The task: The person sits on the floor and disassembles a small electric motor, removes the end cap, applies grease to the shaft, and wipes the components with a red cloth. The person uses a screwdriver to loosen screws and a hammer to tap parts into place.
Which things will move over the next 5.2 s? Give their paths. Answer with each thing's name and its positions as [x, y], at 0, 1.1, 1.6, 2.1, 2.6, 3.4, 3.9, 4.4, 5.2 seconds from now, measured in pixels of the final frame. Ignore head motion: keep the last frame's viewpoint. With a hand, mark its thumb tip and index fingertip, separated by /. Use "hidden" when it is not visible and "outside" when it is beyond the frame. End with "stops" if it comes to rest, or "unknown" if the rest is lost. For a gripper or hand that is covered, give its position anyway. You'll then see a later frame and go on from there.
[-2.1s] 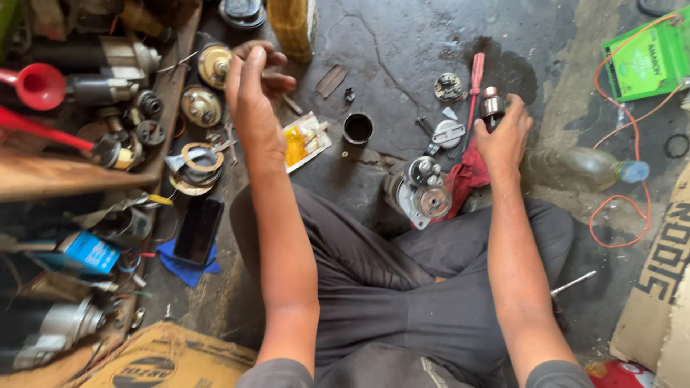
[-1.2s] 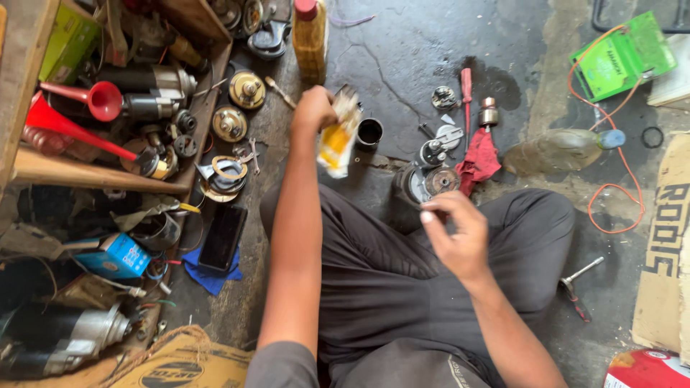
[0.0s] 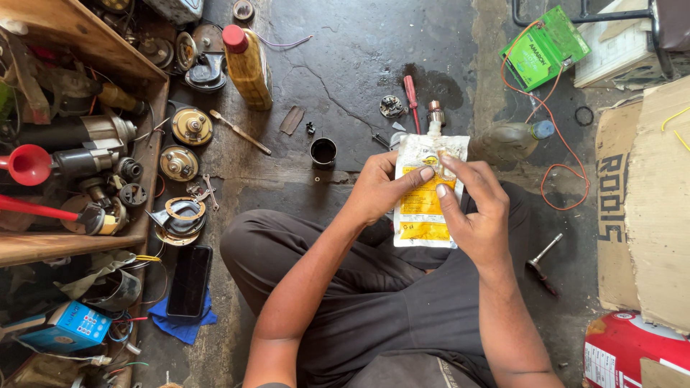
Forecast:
yellow and white grease pouch: [429, 191] [257, 162] [259, 178] stops
round silver end cap: [399, 149] [399, 149] [400, 151] [450, 161] [420, 164] [428, 167] [424, 169] [425, 170] [430, 175]
left hand: [427, 172]/[432, 166] [246, 138]/[248, 123] [270, 149]/[247, 135] [431, 204]/[422, 125] [429, 191]/[419, 130] [434, 197]/[431, 129] [431, 198]/[425, 132] [431, 200]/[432, 135] [432, 208]/[437, 139]
right hand: [442, 189]/[448, 161] [407, 155]/[418, 124] [393, 159]/[418, 110] [483, 166]/[446, 123] [492, 198]/[473, 141] [449, 214]/[437, 163] [427, 213]/[428, 167] [453, 211]/[455, 162] [432, 211]/[433, 172]

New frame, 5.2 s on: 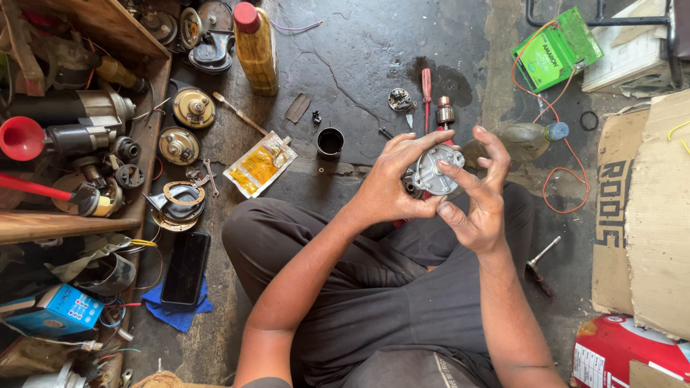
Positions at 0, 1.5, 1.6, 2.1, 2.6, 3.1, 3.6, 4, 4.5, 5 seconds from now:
round silver end cap: [440, 170] [440, 176] [439, 177] [445, 177] [363, 113] [285, 87] [295, 87] [301, 87] [303, 89] [313, 92]
left hand: [438, 205]/[447, 133] [443, 211]/[451, 139] [440, 210]/[449, 139] [450, 213]/[453, 141] [374, 145]/[357, 88] [312, 101]/[274, 60] [321, 102]/[286, 61] [325, 104]/[291, 62] [326, 104]/[294, 64] [335, 108]/[304, 65]
right hand: [439, 208]/[441, 167] [441, 213]/[446, 177] [439, 214]/[444, 178] [442, 209]/[451, 176] [485, 194]/[490, 156] [408, 216]/[418, 186] [404, 214]/[413, 187] [405, 217]/[413, 190] [412, 212]/[416, 191] [413, 216]/[412, 186]

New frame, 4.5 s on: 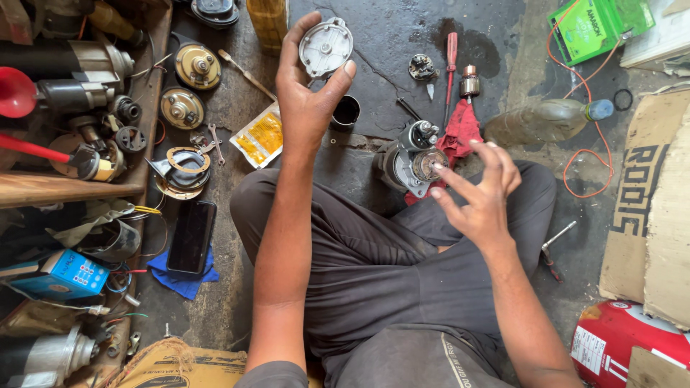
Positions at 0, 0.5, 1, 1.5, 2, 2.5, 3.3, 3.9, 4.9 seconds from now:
round silver end cap: [326, 47] [336, 51] [401, 78] [413, 87] [415, 89] [413, 89] [289, 45] [368, 65] [357, 61]
red cloth: [461, 131] [461, 131] [461, 131] [461, 131] [461, 131] [461, 131] [458, 149] [443, 147] [443, 177]
left hand: [350, 67]/[317, 18] [360, 71]/[328, 19] [411, 90]/[405, 57] [425, 99]/[420, 70] [426, 102]/[421, 72] [422, 101]/[418, 71] [316, 57]/[282, 19] [386, 88]/[359, 38] [376, 77]/[347, 39]
right hand: [432, 191]/[439, 169] [433, 195]/[434, 163] [427, 189]/[433, 165] [438, 185]/[443, 162] [435, 181]/[454, 145] [458, 167]/[472, 142] [439, 156]/[454, 153] [437, 129]/[443, 126] [455, 155]/[463, 143]

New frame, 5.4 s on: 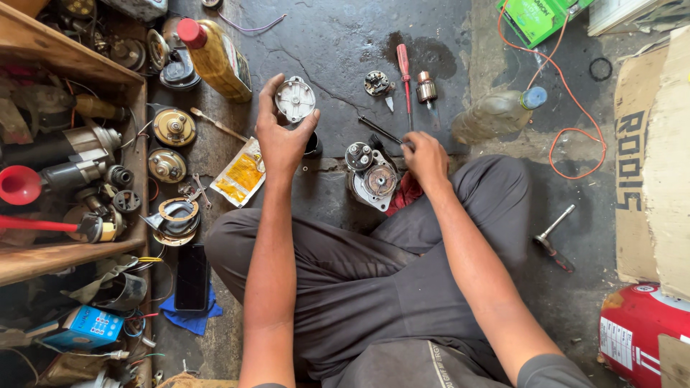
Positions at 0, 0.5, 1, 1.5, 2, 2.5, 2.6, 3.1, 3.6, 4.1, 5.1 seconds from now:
round silver end cap: [295, 99] [316, 104] [345, 120] [357, 133] [360, 135] [360, 136] [359, 138] [359, 137] [358, 136] [360, 141] [364, 144]
long steel bolt: [383, 130] [376, 135] [462, 134] [410, 155] [410, 155] [407, 158] [408, 160] [410, 158] [407, 160] [409, 162] [412, 166]
left hand: [317, 114]/[282, 76] [335, 122]/[302, 76] [358, 142]/[331, 89] [366, 155]/[346, 102] [368, 159]/[352, 105] [368, 158]/[352, 105] [368, 158]/[352, 107] [367, 158]/[351, 107] [368, 158]/[352, 107] [369, 161]/[353, 112] [376, 162]/[355, 117]
right hand: [404, 145]/[405, 138] [387, 142]/[389, 138] [436, 134]/[442, 125] [385, 152]/[393, 144] [384, 151]/[392, 144] [378, 148]/[389, 150] [378, 148]/[389, 151] [376, 146]/[387, 152] [376, 149]/[385, 149] [379, 154]/[382, 149] [377, 155]/[383, 155]

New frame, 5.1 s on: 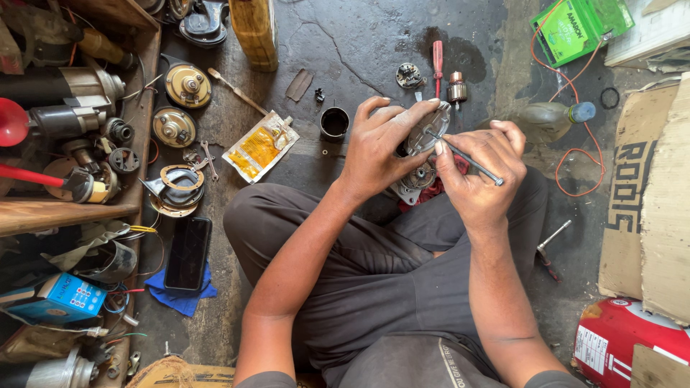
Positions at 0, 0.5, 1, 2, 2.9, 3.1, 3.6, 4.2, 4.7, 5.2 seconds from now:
round silver end cap: [428, 129] [436, 131] [433, 127] [440, 136] [440, 137] [438, 135] [438, 128] [441, 132] [438, 130] [435, 141]
long steel bolt: [468, 158] [473, 160] [485, 156] [478, 171] [490, 159] [483, 159] [492, 169] [484, 165] [482, 164] [459, 150]
left hand: [431, 150]/[432, 99] [434, 159]/[440, 100] [435, 155]/[434, 93] [438, 163]/[447, 104] [441, 163]/[446, 104] [439, 159]/[445, 101] [440, 153]/[446, 100] [441, 164]/[446, 100] [439, 162]/[441, 97] [437, 173]/[436, 109]
right hand: [440, 142]/[448, 142] [452, 144]/[460, 148] [460, 141]/[470, 144] [459, 154]/[455, 147] [458, 132]/[469, 150] [454, 144]/[467, 146] [473, 154]/[482, 153] [461, 150]/[473, 147] [462, 151]/[471, 151] [453, 142]/[454, 128]

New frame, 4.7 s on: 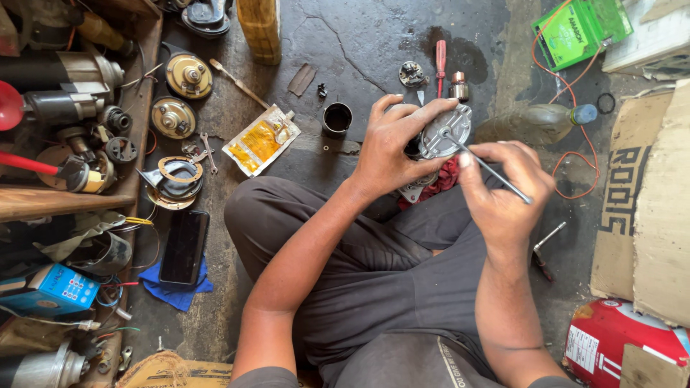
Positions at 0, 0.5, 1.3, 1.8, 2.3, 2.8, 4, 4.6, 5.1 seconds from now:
round silver end cap: [445, 131] [442, 142] [371, 78] [389, 112] [378, 122] [378, 122] [378, 122] [378, 122] hidden
red cloth: [443, 178] [443, 178] [439, 172] [448, 172] [483, 178] [504, 198] [462, 145] stops
long steel bolt: [487, 167] [460, 151] [438, 138] [438, 138] [438, 138] [438, 138] hidden hidden hidden
starter motor housing with solenoid: [417, 181] [417, 181] [417, 181] [417, 181] [417, 181] [417, 181] [417, 181] [416, 159] [429, 138]
left hand: [443, 163]/[450, 99] [442, 174]/[444, 111] [390, 94]/[368, 55] [389, 129]/[389, 93] [401, 95]/[396, 78] [491, 191]/[495, 173] [334, 67]/[336, 62] [396, 171]/[416, 139] [398, 149]/[409, 120]
right hand: [468, 153]/[478, 154] [453, 143]/[454, 128] [431, 182]/[442, 155] [447, 169]/[454, 166] [493, 172]/[501, 172] [498, 206]/[513, 187] [408, 98]/[417, 71] [409, 205]/[418, 158] [379, 194]/[408, 154]

